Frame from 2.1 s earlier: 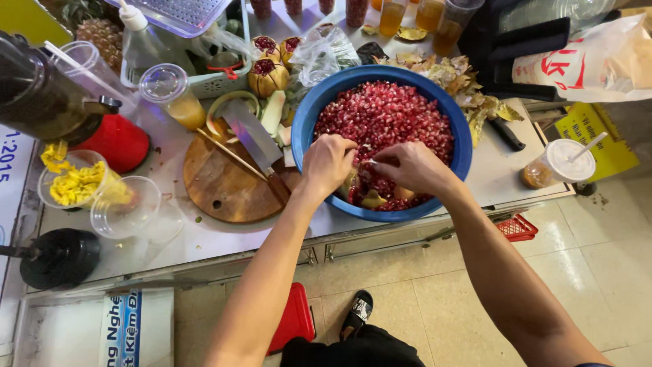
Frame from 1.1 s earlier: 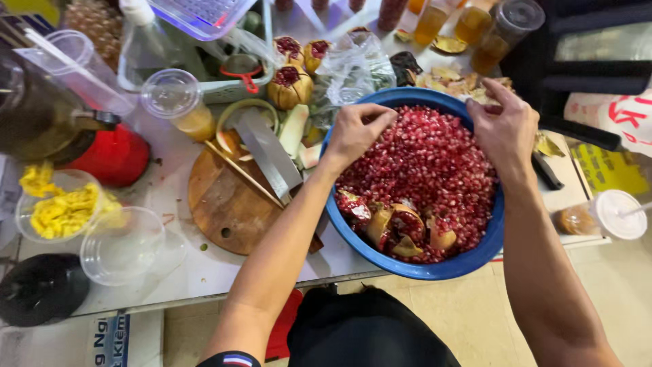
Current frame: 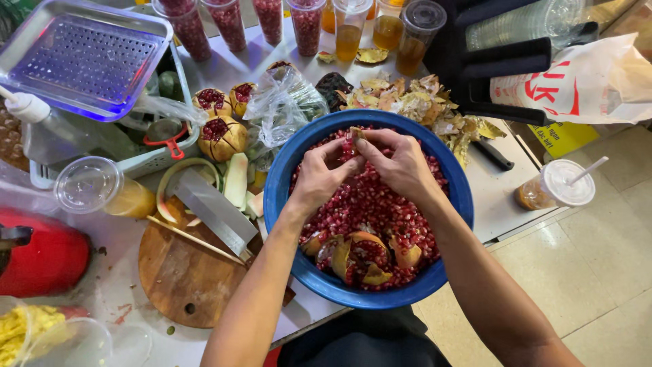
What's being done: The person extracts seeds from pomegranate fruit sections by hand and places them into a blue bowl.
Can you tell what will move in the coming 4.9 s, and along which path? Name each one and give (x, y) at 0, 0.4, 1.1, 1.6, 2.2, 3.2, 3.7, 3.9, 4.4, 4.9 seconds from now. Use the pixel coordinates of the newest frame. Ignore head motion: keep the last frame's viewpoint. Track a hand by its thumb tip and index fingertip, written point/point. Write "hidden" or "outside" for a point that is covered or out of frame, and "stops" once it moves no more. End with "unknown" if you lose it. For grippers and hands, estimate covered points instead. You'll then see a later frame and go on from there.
small pomegranate section: (354, 143) (358, 138) (358, 140) (357, 142) (358, 140) (351, 143) (347, 151) (345, 149) (332, 142) (341, 144)
left hand: (359, 161)/(357, 139) (364, 162)/(358, 131) (364, 163)/(351, 132) (361, 162)/(351, 131) (360, 160)/(355, 140) (348, 162)/(345, 129) (346, 166)/(351, 134) (344, 163)/(352, 135) (345, 148)/(334, 123) (332, 135)/(339, 127)
right hand: (362, 143)/(359, 135) (370, 126)/(361, 140) (371, 129)/(365, 125) (370, 132)/(363, 128) (371, 129)/(364, 128) (364, 140)/(363, 127) (362, 145)/(360, 140) (366, 142)/(360, 139) (360, 146)/(355, 136) (357, 149)/(354, 132)

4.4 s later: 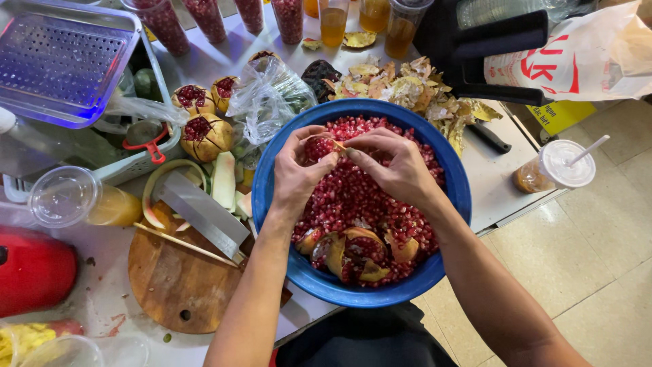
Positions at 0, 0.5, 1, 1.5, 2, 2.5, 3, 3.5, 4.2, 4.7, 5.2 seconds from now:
small pomegranate section: (322, 149) (332, 150) (344, 152) (343, 155) (351, 158) (341, 153) (350, 144) (352, 144) (347, 147) (346, 144) (353, 148)
strip of yellow pomegranate peel: hidden hidden (352, 150) (358, 143) (390, 108) hidden hidden hidden hidden hidden hidden
left hand: (337, 155)/(324, 128) (323, 141)/(330, 131) (327, 125)/(343, 142) (341, 135)/(344, 146) (369, 176)/(374, 138) (362, 164)/(349, 149) (354, 157)/(349, 138) (351, 156)/(353, 133) (356, 158)/(354, 135) (349, 153)/(345, 130) (355, 161)/(356, 134)
right hand: (352, 154)/(347, 142) (348, 157)/(345, 138) (361, 136)/(351, 150) (351, 152)/(349, 145) (402, 101)/(395, 115) (363, 138)/(359, 132) (372, 136)/(365, 138) (372, 134)/(360, 139) (361, 141)/(358, 142) (362, 143)/(356, 137) (363, 142)/(358, 142)

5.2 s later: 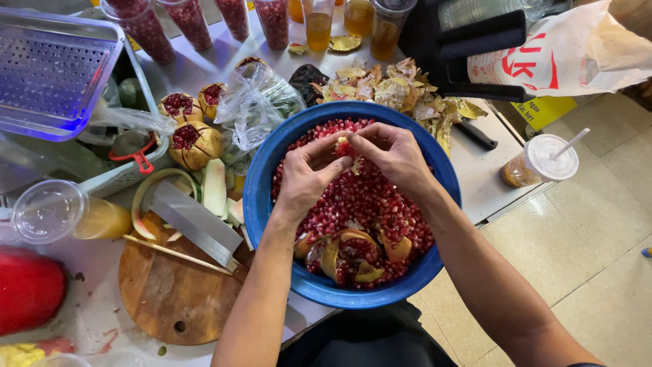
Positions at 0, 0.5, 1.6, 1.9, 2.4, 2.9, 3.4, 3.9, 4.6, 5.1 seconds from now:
small pomegranate section: (344, 149) (341, 148) (342, 145) (342, 146) (343, 147) (340, 146) (340, 147) (339, 153) (338, 145) (334, 134)
left hand: (347, 161)/(347, 135) (344, 158)/(345, 131) (341, 155)/(339, 133) (340, 155)/(336, 134) (341, 157)/(337, 137) (337, 146)/(335, 134) (336, 147)/(334, 133) (328, 146)/(331, 135) (321, 140)/(325, 139) (329, 149)/(325, 128)
right hand: (354, 142)/(350, 143) (353, 144)/(348, 143) (356, 141)/(351, 137) (360, 137)/(355, 133) (355, 140)/(352, 134) (354, 139)/(350, 130) (356, 143)/(351, 139) (361, 137)/(353, 136) (402, 80)/(403, 81) (376, 89)/(373, 83)

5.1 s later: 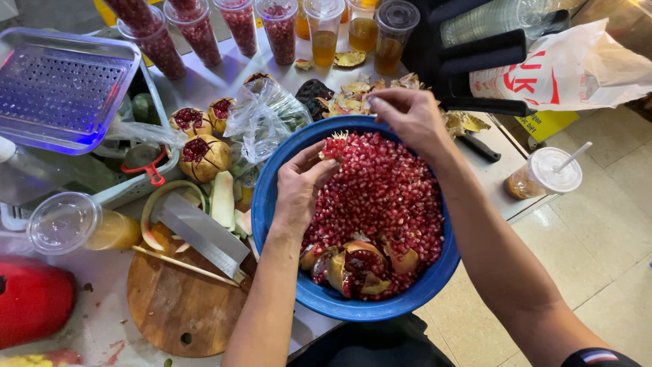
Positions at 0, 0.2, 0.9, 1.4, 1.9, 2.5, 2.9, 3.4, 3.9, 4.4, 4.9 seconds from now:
small pomegranate section: (335, 147) (336, 147) (333, 146) (337, 146) (345, 151) (343, 153) (345, 152) (345, 152) (348, 159) stops
left hand: (330, 161)/(326, 141) (334, 160)/(332, 142) (326, 153)/(331, 140) (336, 153)/(334, 137) (340, 154)/(338, 138) (337, 155)/(337, 140) (334, 155)/(334, 140) (334, 153)/(338, 140) stops
right hand: (375, 103)/(372, 97) (349, 135)/(346, 138) (355, 141)/(348, 128) (346, 149)/(343, 138) (353, 145)/(345, 137) (351, 146)/(342, 140) (355, 141)/(338, 154) (353, 143)/(342, 144) (350, 150)/(345, 148) stops

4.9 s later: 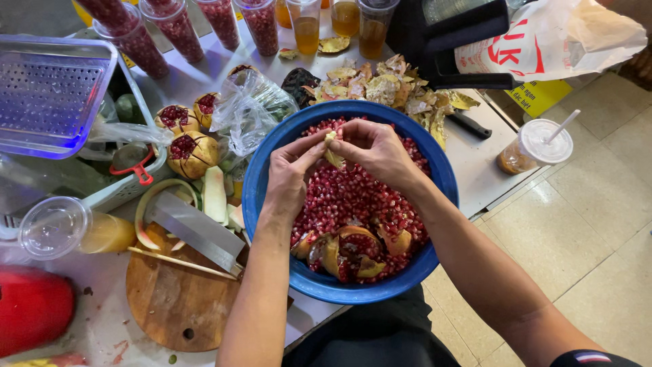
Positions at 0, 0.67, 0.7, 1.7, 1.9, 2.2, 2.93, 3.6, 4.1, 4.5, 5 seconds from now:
small pomegranate section: (333, 149) (331, 143) (334, 135) hidden hidden hidden hidden hidden hidden hidden hidden
pomegranate section with yellow rind: (332, 256) (332, 256) (332, 256) (332, 256) (329, 258) (324, 187) (330, 150) (324, 150) (320, 147) stops
left hand: (321, 144)/(327, 131) (315, 140)/(318, 127) (314, 139)/(318, 127) (305, 132)/(313, 128) (309, 131)/(316, 130) (320, 140)/(332, 145) (307, 132)/(317, 155) (302, 133)/(319, 151) (294, 130)/(313, 143) (296, 132)/(310, 149) (296, 128)/(310, 153)
right hand: (335, 140)/(330, 137) (340, 135)/(334, 125) (342, 132)/(337, 121) (351, 263)/(309, 244) (342, 266)/(308, 255) (333, 182)/(327, 172) (346, 133)/(342, 140) (334, 142)/(331, 135) (339, 142)/(330, 132) (336, 148)/(327, 129) (328, 152)/(325, 146)

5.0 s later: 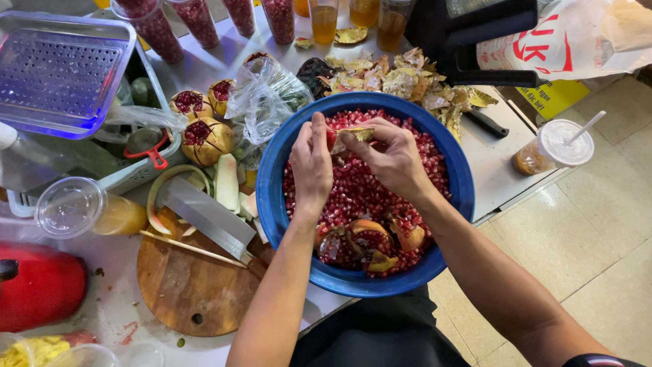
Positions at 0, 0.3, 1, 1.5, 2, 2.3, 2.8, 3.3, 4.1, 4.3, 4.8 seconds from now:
pomegranate section with yellow rind: (333, 140) (333, 144) (345, 144) (342, 152) (342, 136) (348, 127) (357, 151) (339, 151) (328, 150) (329, 153) (345, 151)
large yellow-orange pomegranate rind: (354, 136) (351, 138) (382, 115) (391, 69) (345, 64) stops
left hand: (313, 116)/(326, 143) (323, 119)/(329, 145) (349, 146)/(357, 121) (330, 135)/(348, 127) (321, 122)/(343, 130) (350, 137)/(343, 119) (351, 146)/(353, 133) (347, 138)/(349, 141) (347, 141)/(348, 135) (349, 145)/(350, 136) (332, 138)/(345, 121)
right hand: (346, 142)/(342, 135) (345, 142)/(339, 141) (395, 99)/(389, 113) (419, 61)/(440, 46) (359, 129)/(355, 123) (365, 127)/(358, 119) (367, 119)/(355, 133) (363, 124)/(358, 136) (360, 132)/(356, 131) (363, 125)/(358, 129) (405, 75)/(412, 68)

